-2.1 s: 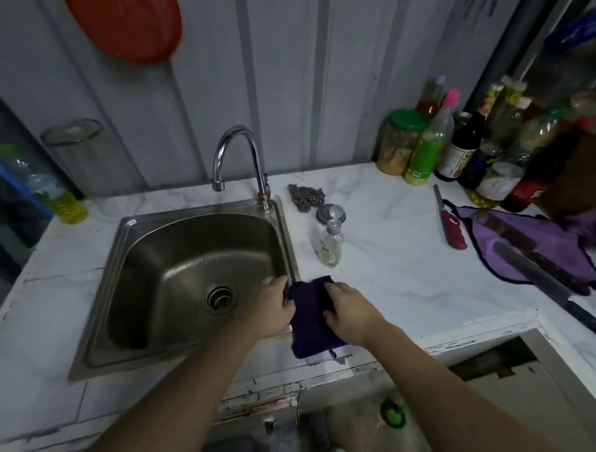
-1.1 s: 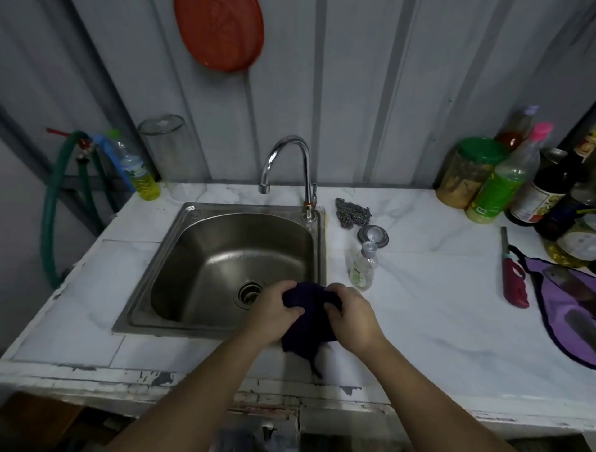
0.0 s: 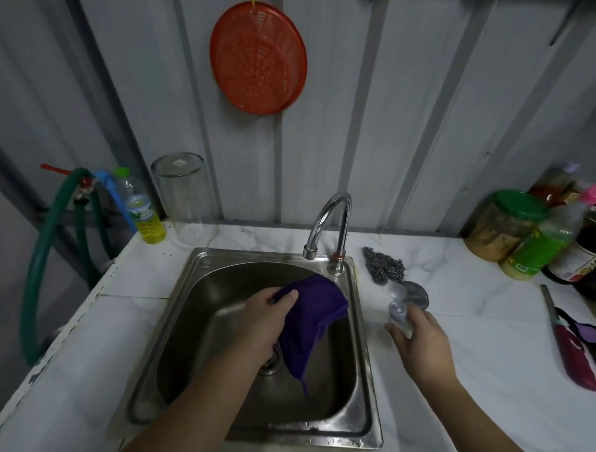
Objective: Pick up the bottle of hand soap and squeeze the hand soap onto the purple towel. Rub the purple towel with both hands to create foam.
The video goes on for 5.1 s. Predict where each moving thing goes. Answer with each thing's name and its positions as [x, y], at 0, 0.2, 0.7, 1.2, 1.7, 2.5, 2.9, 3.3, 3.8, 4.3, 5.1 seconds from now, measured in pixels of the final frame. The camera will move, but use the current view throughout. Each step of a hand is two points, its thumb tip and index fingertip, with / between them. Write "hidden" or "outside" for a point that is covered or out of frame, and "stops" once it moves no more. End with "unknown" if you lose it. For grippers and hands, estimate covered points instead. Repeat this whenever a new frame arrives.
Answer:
dark purple towel: [309, 315] [310, 316] [310, 321] [308, 322] [306, 323] [306, 326] [318, 336] [324, 337] [314, 342] [295, 323] [292, 329]
small clear hand soap bottle: [402, 319] [383, 293] [360, 254] [357, 254] [356, 255] [389, 308] [402, 358] [407, 358] [397, 363] stops
left hand: [297, 290]/[296, 290] [297, 293]/[294, 291] [298, 296]/[296, 298] [295, 297]/[295, 300] [294, 299]/[293, 302] [294, 305]/[292, 302] [310, 314]/[308, 309] [313, 317]/[311, 307] [305, 325]/[313, 310] [287, 298]/[289, 309] [280, 301]/[280, 311]
right hand: [390, 331]/[396, 314] [383, 310]/[382, 278] [341, 264]/[331, 259] [338, 260]/[330, 261] [333, 264]/[330, 265] [377, 316]/[388, 300] [392, 359]/[406, 348] [397, 353]/[411, 344] [331, 287]/[326, 301] [297, 286]/[294, 296] [298, 296]/[295, 299]

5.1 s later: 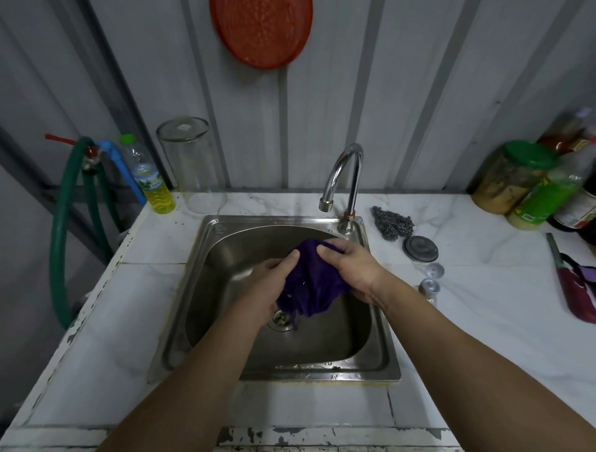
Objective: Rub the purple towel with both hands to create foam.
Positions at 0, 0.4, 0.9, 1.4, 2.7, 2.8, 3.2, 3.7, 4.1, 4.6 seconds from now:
dark purple towel: [312, 279] [305, 271] [303, 267] [320, 276] [309, 284] [310, 284] [312, 249] [305, 257] [297, 251] [307, 270]
left hand: [299, 253]/[299, 263] [294, 250]/[308, 269] [290, 233]/[301, 246] [314, 248]/[328, 252] [294, 229]/[307, 250] [295, 228]/[306, 249] [295, 224]/[308, 230] [285, 225]/[302, 240] [281, 229]/[295, 243] [292, 228]/[304, 245]
right hand: [316, 247]/[313, 251] [286, 264]/[302, 285] [315, 236]/[311, 262] [318, 226]/[316, 247] [318, 235]/[313, 257] [320, 234]/[316, 256] [321, 242]/[319, 231] [297, 232]/[302, 251] [295, 243]/[300, 265] [316, 223]/[311, 250]

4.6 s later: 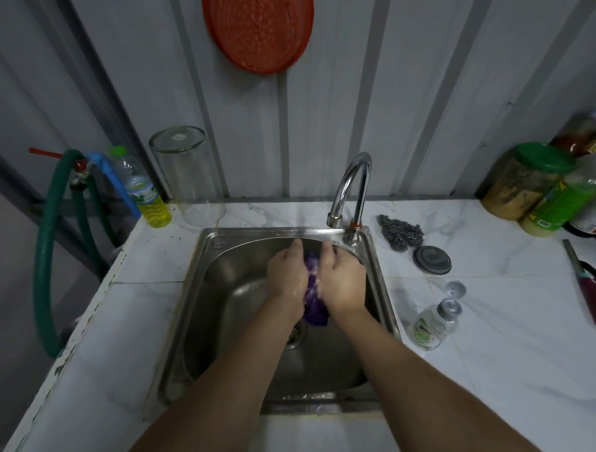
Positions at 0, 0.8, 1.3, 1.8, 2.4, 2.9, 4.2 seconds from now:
dark purple towel: [315, 292] [301, 294] [313, 301] [319, 292] [305, 279] [303, 294] [308, 272]
left hand: [298, 245]/[310, 263] [286, 241]/[301, 255] [301, 251]/[316, 264] [311, 248]/[324, 260] [294, 246]/[295, 261] [295, 249]/[308, 267] [293, 240]/[309, 261]
right hand: [324, 239]/[319, 270] [300, 244]/[306, 276] [316, 239]/[314, 267] [328, 239]/[324, 261] [295, 255]/[298, 286] [313, 248]/[312, 276] [292, 266]/[302, 280]

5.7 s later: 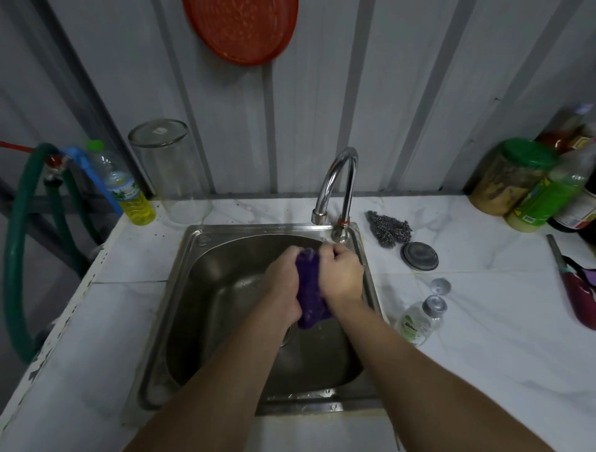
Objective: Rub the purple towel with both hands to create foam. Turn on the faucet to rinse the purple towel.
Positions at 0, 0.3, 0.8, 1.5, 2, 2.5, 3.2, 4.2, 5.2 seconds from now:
dark purple towel: [311, 289] [304, 292] [323, 280] [332, 253] [332, 252] [333, 252] [325, 247] [313, 258] [296, 275]
left hand: [307, 256]/[315, 264] [301, 259]/[314, 267] [323, 259]/[325, 257] [320, 234]/[317, 233] [317, 233]/[319, 231] [317, 233]/[315, 233] [309, 229]/[310, 228] [297, 242]/[300, 240] [280, 244]/[290, 263]
right hand: [327, 242]/[319, 261] [318, 245]/[312, 266] [342, 227]/[331, 249] [372, 206]/[358, 192] [378, 212]/[340, 195] [379, 213]/[342, 194] [369, 206]/[350, 204] [380, 202]/[360, 195] [292, 258]/[297, 247]

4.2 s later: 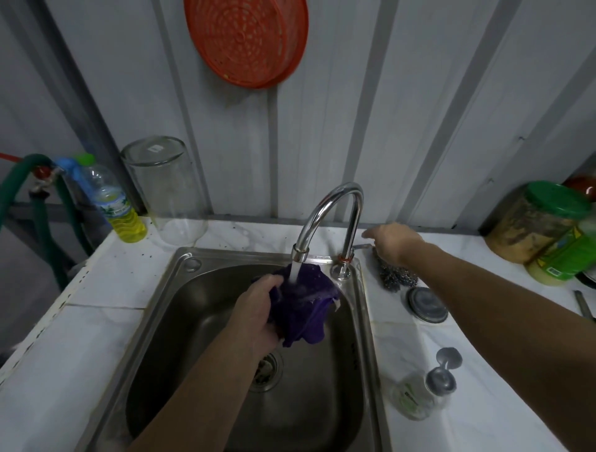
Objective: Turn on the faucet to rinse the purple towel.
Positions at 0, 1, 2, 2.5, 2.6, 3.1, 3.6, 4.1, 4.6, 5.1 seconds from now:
dark purple towel: [304, 303] [281, 323] [287, 311] [292, 304] [293, 307] [288, 300] [291, 304] [289, 304] [300, 301] [287, 312]
left hand: [287, 283]/[291, 279] [267, 284]/[278, 304] [265, 269]/[281, 282] [266, 277]/[280, 290] [258, 273]/[276, 292] [278, 272]/[285, 281] [271, 269]/[285, 287] [307, 320]/[305, 313] [305, 326]/[298, 305] [279, 291]/[286, 282]
right hand: [385, 241]/[364, 231] [277, 304]/[284, 292] [284, 282]/[293, 281] [306, 287]/[297, 291] [306, 288]/[300, 293] [283, 293]/[291, 278] [294, 280]/[291, 283] [284, 271]/[286, 273] [299, 283]/[297, 284] [299, 276]/[299, 278]

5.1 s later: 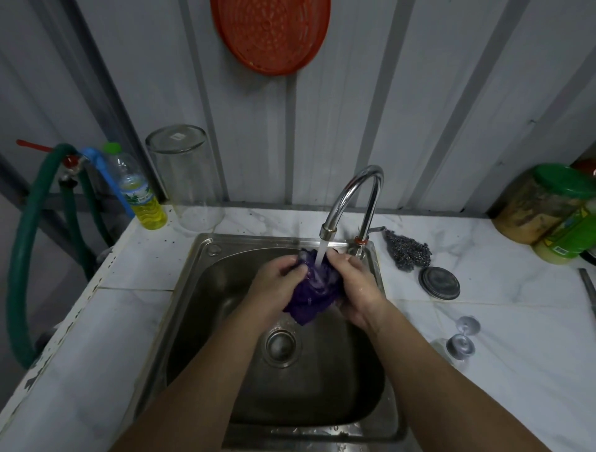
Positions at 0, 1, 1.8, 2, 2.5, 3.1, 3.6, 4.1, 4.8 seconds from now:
dark purple towel: [313, 289] [315, 277] [322, 275] [321, 278] [313, 294] [318, 289] [323, 269] [324, 276] [318, 275]
left hand: [306, 269]/[311, 261] [306, 267]/[309, 264] [305, 265]/[315, 261] [306, 261]/[320, 268] [324, 285]/[331, 284] [350, 291]/[341, 311] [329, 297]/[319, 292] [306, 249]/[318, 259] [309, 253]/[298, 241]
right hand: [324, 255]/[322, 257] [312, 263]/[311, 265] [319, 253]/[314, 270] [328, 249]/[317, 267] [319, 254]/[326, 239] [307, 258]/[310, 258] [316, 255]/[318, 255] [313, 264]/[316, 256] [346, 244]/[314, 251]

